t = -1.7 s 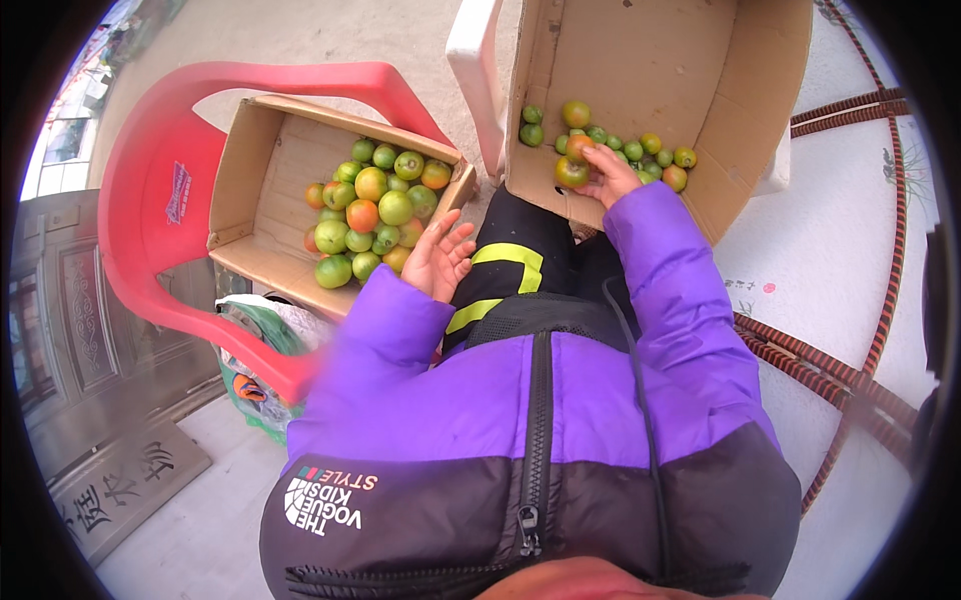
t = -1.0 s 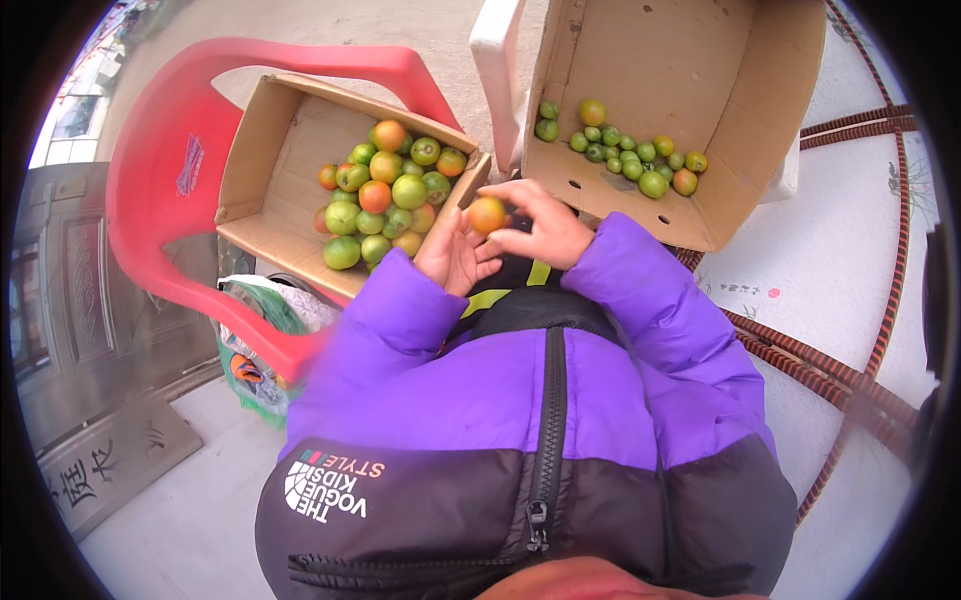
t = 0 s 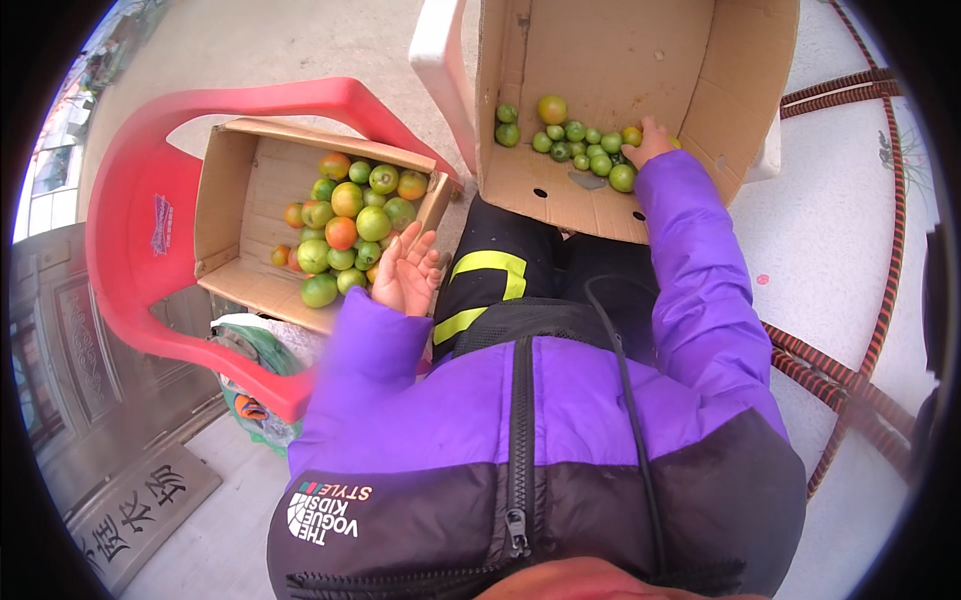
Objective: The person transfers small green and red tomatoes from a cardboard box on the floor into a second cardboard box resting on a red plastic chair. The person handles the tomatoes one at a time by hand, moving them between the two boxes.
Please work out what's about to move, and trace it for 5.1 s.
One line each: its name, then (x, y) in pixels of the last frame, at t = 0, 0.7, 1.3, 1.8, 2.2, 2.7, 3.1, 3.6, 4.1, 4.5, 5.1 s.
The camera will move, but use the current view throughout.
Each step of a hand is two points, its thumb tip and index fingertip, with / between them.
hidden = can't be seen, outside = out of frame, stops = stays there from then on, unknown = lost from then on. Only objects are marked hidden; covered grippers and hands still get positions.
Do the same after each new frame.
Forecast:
small yellow tomato: (632, 135) (350, 241) (347, 265) hidden hidden hidden hidden hidden hidden hidden hidden
orange-yellow tomato: hidden hidden (653, 161) (435, 275) (402, 281) (370, 286) stops
small yellow-orange tomato: (668, 149) (668, 149) (575, 195) (481, 246) (455, 258) (296, 281) stops
green tomato: hidden hidden hidden hidden hidden hidden (587, 144) (473, 254) (461, 268) hidden hidden
small green tomato: hidden hidden hidden hidden hidden hidden hidden (466, 280) (491, 275) (483, 259) (302, 245)
left hand: (389, 242)/(415, 226) (341, 252)/(364, 232) (388, 252)/(410, 236) (416, 263)/(438, 241) (424, 258)/(454, 241) (365, 262)/(396, 240) (381, 260)/(406, 241) (442, 264)/(476, 254) (430, 262)/(460, 244) (372, 251)/(411, 238) (365, 257)/(398, 236)
right hand: (623, 147)/(638, 127) (619, 156)/(621, 137) (659, 166)/(660, 144) (477, 278)/(465, 242) (473, 284)/(449, 240) (577, 145)/(582, 120) (586, 156)/(590, 126) (488, 273)/(474, 234) (473, 283)/(459, 245) (459, 279)/(455, 232) (551, 148)/(562, 129)

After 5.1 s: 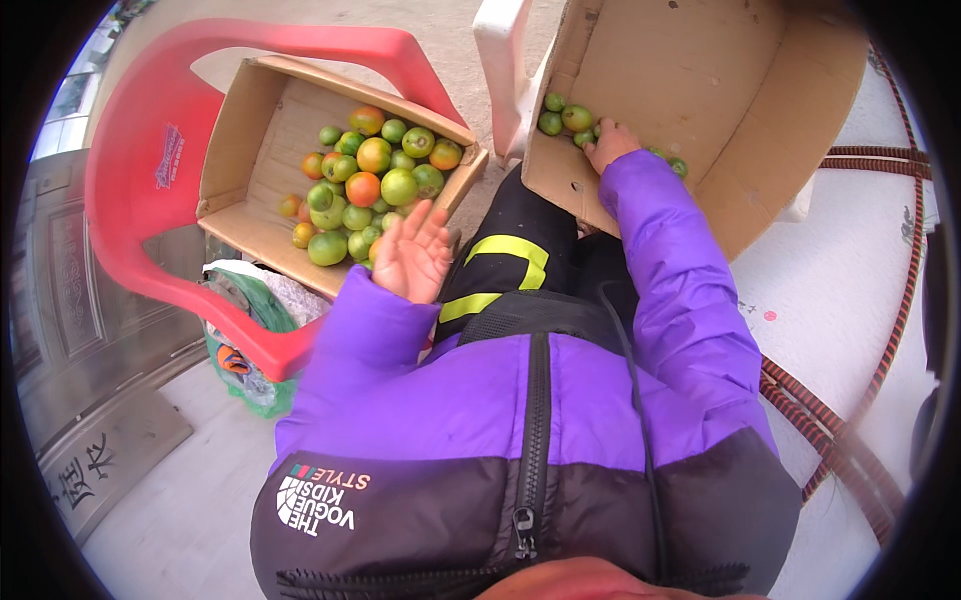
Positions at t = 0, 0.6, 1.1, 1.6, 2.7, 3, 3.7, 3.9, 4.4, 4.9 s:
small pale green tomato: hidden (599, 151) (339, 215) hidden hidden hidden hidden hidden hidden hidden
small dark green tomato: hidden hidden hidden (659, 158) (372, 214) (244, 186) stops
small green tomatoes: hidden hidden hidden hidden hidden hidden hidden hidden (593, 142) (490, 247)
left hand: (386, 220)/(424, 203) (436, 222)/(463, 208) (335, 213)/(373, 194) (328, 218)/(367, 200) (360, 220)/(399, 203) (389, 218)/(423, 202) (427, 220)/(449, 209) (437, 224)/(456, 212) (448, 225)/(462, 215) (470, 234)/(492, 221)
right hand: (590, 144)/(604, 128) (589, 165)/(589, 143) (501, 246)/(492, 207) (642, 163)/(659, 151) (566, 205)/(561, 175) (614, 166)/(635, 148) (589, 137)/(614, 137) (583, 141)/(609, 137) (587, 156)/(604, 138) (490, 263)/(486, 224)

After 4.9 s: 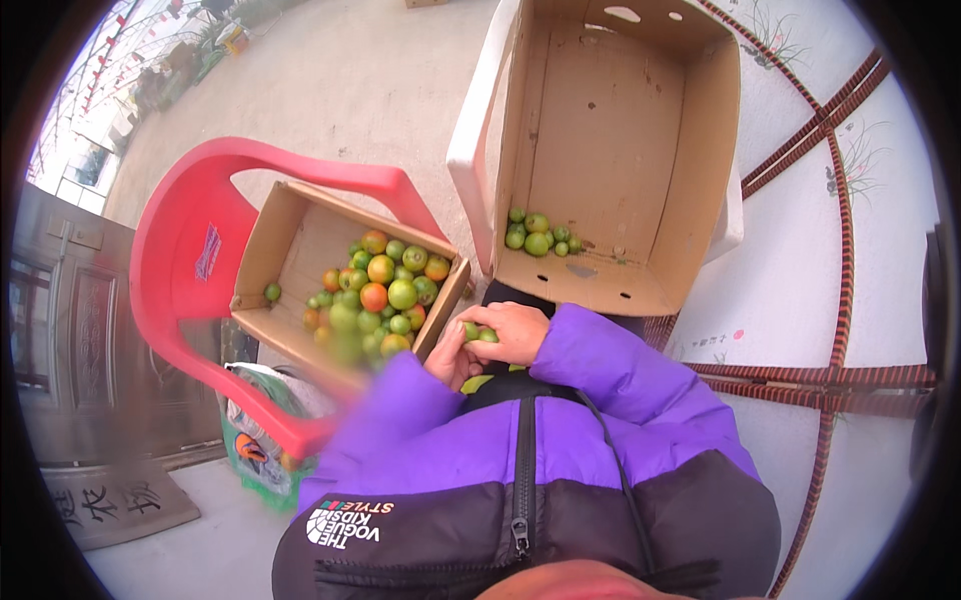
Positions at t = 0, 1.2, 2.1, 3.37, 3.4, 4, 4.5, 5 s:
yellow-green tomato: (536, 223) (536, 223) (536, 223) (536, 223) (536, 223) (536, 223) (551, 225) (395, 304)
light green tomato: (536, 243) (536, 243) (536, 243) (549, 244) (548, 245) (356, 292) hidden hidden
left hand: (461, 324)/(478, 315) (449, 314)/(478, 313) (445, 311)/(463, 305) (417, 303)/(442, 297) (419, 303)/(444, 298) (364, 304)/(396, 292) (427, 306)/(449, 297) (378, 307)/(403, 289)
right hand: (477, 342)/(472, 315) (465, 340)/(454, 321) (573, 240)/(574, 225) (541, 252)/(555, 234) (539, 254)/(552, 236) (533, 255)/(534, 238) (550, 232)/(553, 210) (521, 264)/(521, 251)

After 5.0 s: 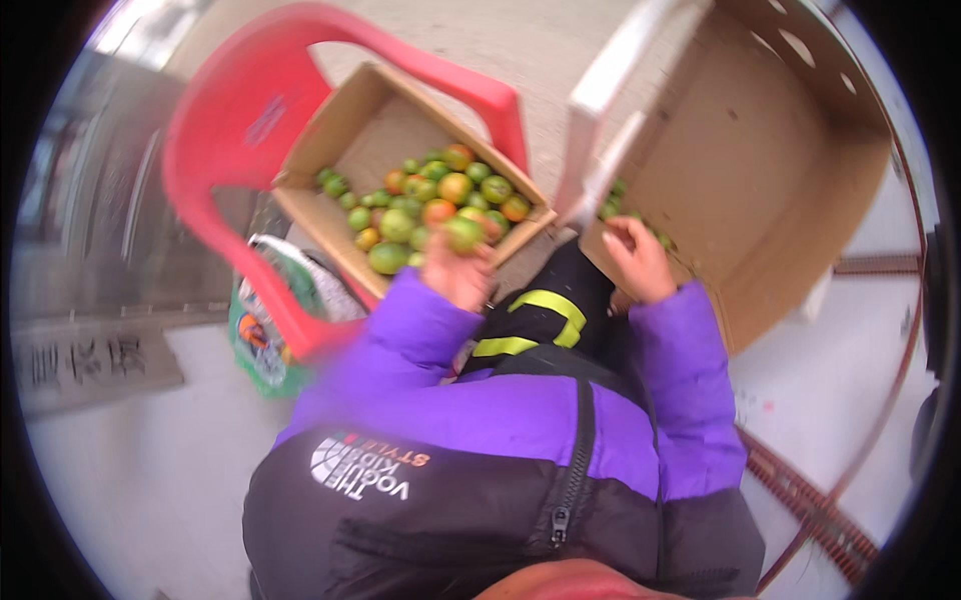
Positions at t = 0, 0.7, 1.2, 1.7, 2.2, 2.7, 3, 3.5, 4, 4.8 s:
small green tomato: hidden (652, 236) (487, 271) hidden hidden hidden hidden hidden hidden hidden
small olive-green tomato: hidden hidden (569, 287) (468, 230) hidden hidden hidden hidden hidden hidden
small green tomato: hidden hidden hidden hidden (609, 204) (529, 285) (376, 175) hidden hidden hidden
small green tomato: hidden hidden hidden hidden hidden hidden hidden (627, 198) (536, 280) hidden
green tomato: hidden hidden hidden hidden hidden hidden hidden hidden (558, 306) (441, 210)
left hand: (443, 231)/(476, 221) (477, 243)/(507, 241) (494, 247)/(509, 241) (449, 228)/(488, 225) (492, 250)/(516, 250) (507, 257)/(539, 257) (460, 230)/(491, 229) (496, 250)/(520, 249) (520, 265)/(543, 278) (447, 227)/(472, 226)
right hand: (608, 241)/(611, 226) (647, 239)/(659, 230) (556, 301)/(559, 273) (591, 259)/(595, 235) (604, 217)/(617, 201) (595, 273)/(592, 246) (616, 203)/(628, 184) (614, 213)/(630, 184) (563, 317)/(545, 261) (663, 242)/(675, 228)

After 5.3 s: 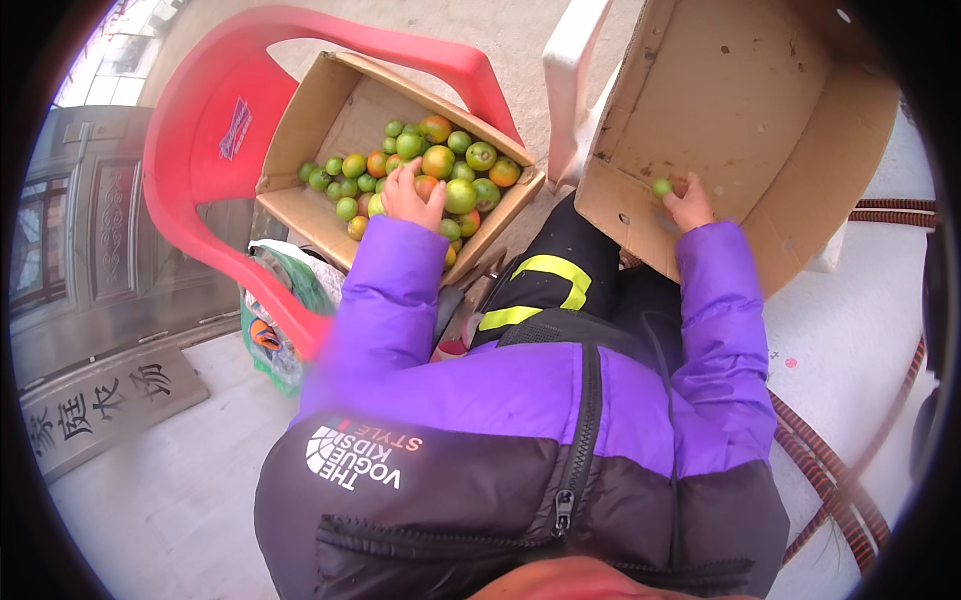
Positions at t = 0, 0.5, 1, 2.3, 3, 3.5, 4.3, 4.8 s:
small light green tomato: (662, 186) (604, 157) stops
deep green tomato: hidden (467, 173) (649, 209) (666, 205) stops
olive-green tomato: (483, 193) (483, 193) (483, 193) (489, 198) (628, 162) stops
yellow-green tomato: (438, 160) (438, 160) (438, 160) (438, 160) (438, 160) (438, 160) (544, 234) (674, 178)
left hand: (438, 185)/(414, 159) (476, 192)/(455, 153) (454, 202)/(441, 167) (502, 225)/(491, 181) (438, 218)/(436, 191) (562, 278)/(576, 241) (535, 259)/(532, 213) (454, 150)/(446, 119)
right hand: (667, 192)/(676, 177) (609, 242)/(610, 218) (624, 239)/(663, 205) (586, 260)/(605, 222) (622, 239)/(648, 213) (581, 269)/(578, 243) (571, 262)/(573, 228) (659, 230)/(675, 222)

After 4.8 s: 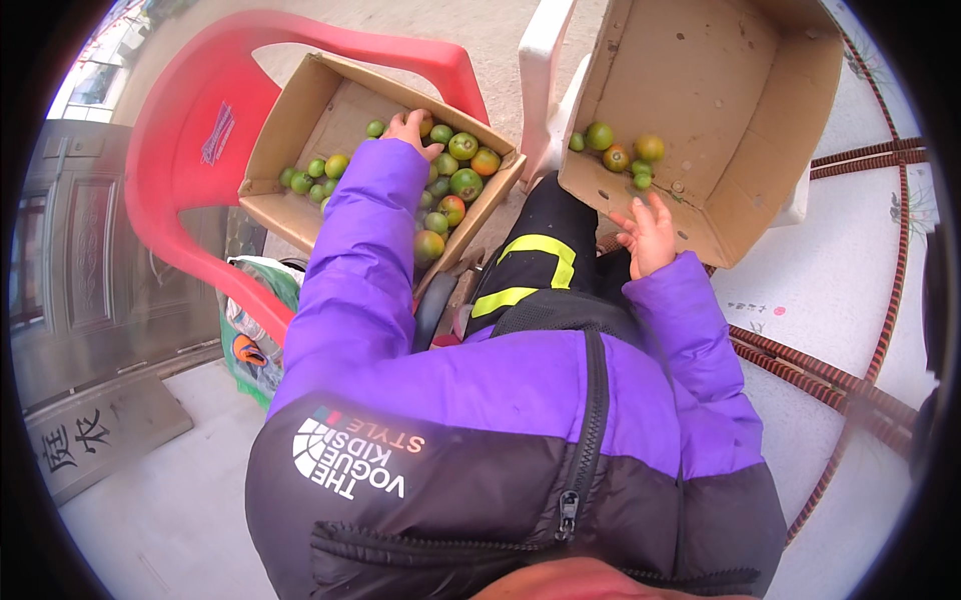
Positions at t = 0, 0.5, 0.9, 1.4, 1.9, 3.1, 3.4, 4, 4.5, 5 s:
orange-green tomato: (422, 123) (411, 129) (530, 210) (566, 234) (518, 202) (508, 205) (556, 219) (694, 204) stops
small green tomato: hidden hidden (565, 224) (603, 163) stops
yellow-orange tomato: hidden hidden (466, 147) (466, 147) (466, 145) (478, 194) (482, 196) (644, 190) (641, 180) (641, 180)
green-orange tomato: hidden hidden hidden hidden hidden hidden hidden (428, 241) (512, 236) (670, 186)
left hand: (434, 146)/(425, 117) (446, 153)/(434, 129) (540, 244)/(543, 214) (551, 262)/(573, 253) (472, 157)/(463, 130) (476, 196)/(457, 184) (481, 196)/(467, 187) (435, 235)/(436, 212) (512, 255)/(505, 206) (436, 232)/(436, 204)
right hand: (638, 199)/(650, 195) (625, 201)/(631, 193) (562, 230)/(564, 202) (572, 229)/(561, 214) (579, 225)/(579, 214) (508, 220)/(513, 192) (554, 241)/(559, 199) (622, 202)/(645, 167) (548, 253)/(544, 214) (654, 203)/(665, 194)

